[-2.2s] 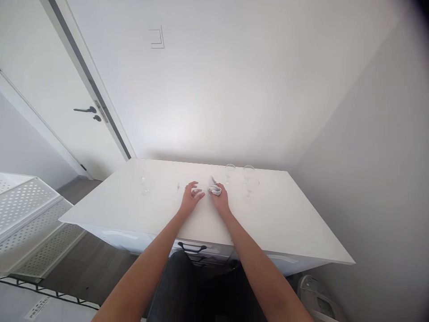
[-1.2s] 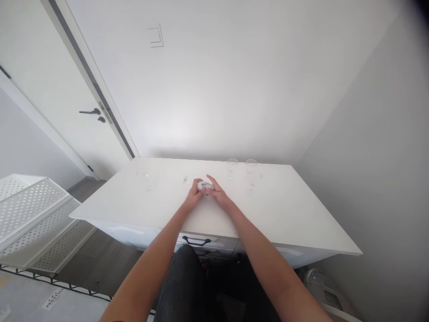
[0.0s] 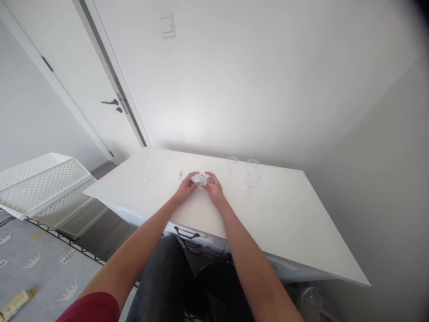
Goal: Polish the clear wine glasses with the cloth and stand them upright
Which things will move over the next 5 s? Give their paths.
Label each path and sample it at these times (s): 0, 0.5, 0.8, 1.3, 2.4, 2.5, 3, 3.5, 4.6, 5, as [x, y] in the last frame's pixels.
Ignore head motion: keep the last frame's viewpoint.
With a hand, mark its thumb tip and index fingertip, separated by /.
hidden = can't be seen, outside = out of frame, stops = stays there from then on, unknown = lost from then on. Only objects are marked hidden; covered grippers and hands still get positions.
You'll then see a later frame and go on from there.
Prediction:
grey and white cloth: [200, 180] [204, 181] [205, 179] [211, 177] [201, 180] [203, 179] [203, 177] [204, 179] stops
clear wine glass: [195, 179] [199, 182] [200, 180] [201, 177] [198, 180] [199, 180] [199, 179] [199, 181] [204, 184] [204, 181]
left hand: [200, 184]/[199, 176] [201, 180]/[201, 183] [198, 179]/[202, 179] [192, 179]/[194, 176] [190, 176]/[195, 182] [194, 177]/[198, 183] [197, 181]/[199, 190] [196, 179]/[198, 187] [199, 183]/[198, 191] [202, 187]/[200, 192]
right hand: [207, 177]/[205, 174] [209, 177]/[207, 177] [207, 178]/[207, 175] [210, 177]/[212, 174] [214, 174]/[213, 179] [213, 174]/[210, 176] [211, 174]/[208, 177] [210, 178]/[210, 181] unknown

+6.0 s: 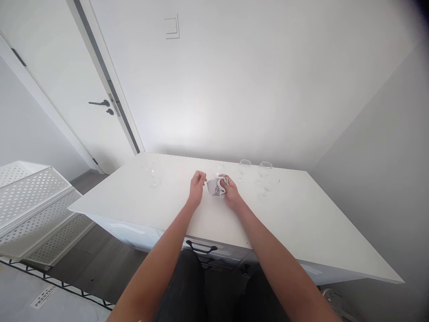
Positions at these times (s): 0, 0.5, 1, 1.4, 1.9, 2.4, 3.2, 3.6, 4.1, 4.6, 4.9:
grey and white cloth: [216, 186] [215, 187] [217, 184] [217, 183] [218, 186] [222, 184] [220, 189] [222, 189] [213, 197] [227, 208] [230, 208]
clear wine glass: [216, 179] [211, 176] [207, 175] [204, 173] [210, 176] [209, 177] [209, 175] [213, 175] [219, 178] [237, 181] [243, 182]
left hand: [207, 176]/[208, 181] [216, 175]/[214, 172] [205, 169]/[206, 164] [209, 178]/[205, 163] [216, 185]/[212, 168] [217, 187]/[214, 173] [211, 180]/[211, 166] [215, 178]/[213, 165] [223, 183]/[221, 169] [223, 181]/[221, 169] [220, 181]/[221, 181]
right hand: [220, 181]/[220, 180] [212, 183]/[219, 184] [223, 177]/[227, 182] [222, 175]/[218, 178] [218, 178]/[218, 182] [220, 182]/[223, 180] [217, 181]/[216, 181] [227, 183]/[228, 186] [216, 197]/[213, 190] [231, 205]/[232, 194] [235, 206]/[238, 194]

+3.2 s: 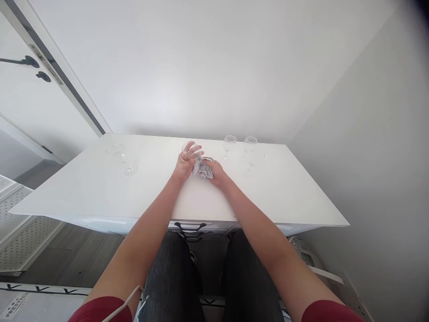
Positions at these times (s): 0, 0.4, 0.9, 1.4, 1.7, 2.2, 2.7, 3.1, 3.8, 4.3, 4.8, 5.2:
grey and white cloth: [204, 168] [207, 168] [198, 177] [213, 186] [216, 186] [217, 187] [209, 183] [213, 184] [209, 177] [211, 181] [211, 183] [204, 184]
clear wine glass: [192, 154] [196, 154] [202, 157] [222, 159] [228, 158] stops
clear wine glass: [127, 161] [127, 161] [127, 161] [127, 161] [127, 161] [127, 161] [128, 161] [150, 163] [199, 173] [194, 177] [203, 181] [196, 184]
left hand: [194, 159]/[193, 143] [198, 156]/[195, 142] [207, 161]/[205, 147] [207, 160]/[204, 146] [204, 160]/[205, 159] [165, 174]/[165, 175] [116, 161]/[126, 160] [145, 161]/[150, 160] [206, 179]/[204, 169] [206, 173]/[201, 177] [202, 188]/[199, 181] [193, 188]/[181, 195]
right hand: [201, 159]/[200, 160] [211, 161]/[213, 164] [201, 177]/[197, 169] [217, 183]/[217, 171] [221, 183]/[223, 171] [222, 182]/[223, 170] [213, 185]/[210, 185] [222, 175]/[220, 183] [210, 182]/[211, 165] [207, 193]/[201, 170] [213, 180]/[212, 171] [205, 187]/[202, 174]

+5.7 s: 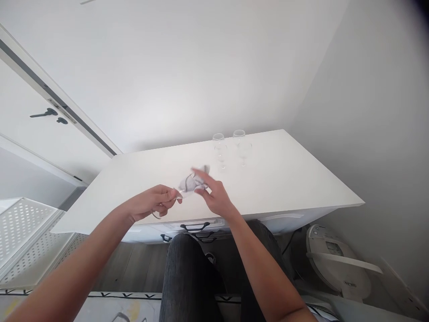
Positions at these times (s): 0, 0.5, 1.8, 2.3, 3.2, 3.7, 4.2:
grey and white cloth: [195, 181] [190, 179] [199, 186] [198, 187] [190, 185] [183, 201] [191, 199]
clear wine glass: [182, 188] [187, 186] [197, 194] [200, 196] [189, 190] [176, 188] [181, 183]
left hand: [180, 192]/[170, 207] [190, 189]/[192, 201] [202, 205]/[193, 215] [199, 196]/[199, 216] [191, 205]/[195, 206] [189, 184]/[182, 181] [194, 180]/[188, 177]
right hand: [198, 186]/[196, 171] [205, 179]/[200, 177] [196, 184]/[199, 179] [198, 178]/[197, 181] [189, 191]/[189, 182] [176, 201]/[178, 203] [185, 195]/[186, 199]

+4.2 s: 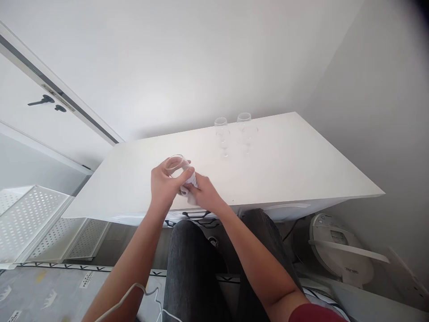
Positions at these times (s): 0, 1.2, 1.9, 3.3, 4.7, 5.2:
grey and white cloth: [190, 187] [198, 196] hidden [249, 181] [254, 167] [250, 163]
clear wine glass: [178, 171] [178, 179] [181, 166] [242, 157] [246, 153] [247, 151]
left hand: [192, 168]/[186, 165] [196, 184]/[188, 170] [198, 162]/[191, 163] [253, 164]/[238, 155] [226, 154]/[225, 146] [224, 154]/[223, 150]
right hand: [184, 184]/[185, 187] [188, 175]/[191, 184] unknown

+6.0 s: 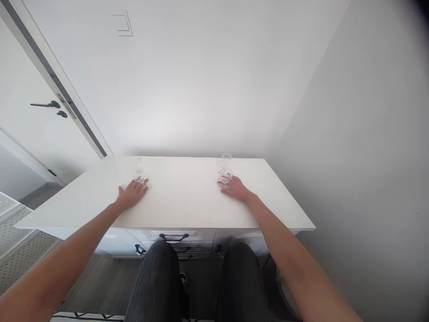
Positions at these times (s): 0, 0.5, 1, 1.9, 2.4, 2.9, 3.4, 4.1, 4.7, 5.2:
grey and white cloth: [228, 187] [228, 187] [201, 190] [148, 196] [150, 198] [197, 196] [190, 204] [189, 203] [189, 204] [189, 197]
clear wine glass: [141, 175] [136, 176] [131, 177] [130, 182] stops
clear wine glass: [225, 175] [226, 178] [197, 180] [140, 186] [140, 185] [138, 188] [138, 188] [138, 188] [139, 190] [159, 188]
clear wine glass: [139, 165] [135, 166] [130, 167] [134, 170] stops
clear wine glass: [227, 160] [227, 161] [199, 165] [147, 171] stops
clear wine glass: [223, 166] [224, 167] [195, 171] [142, 178] stops

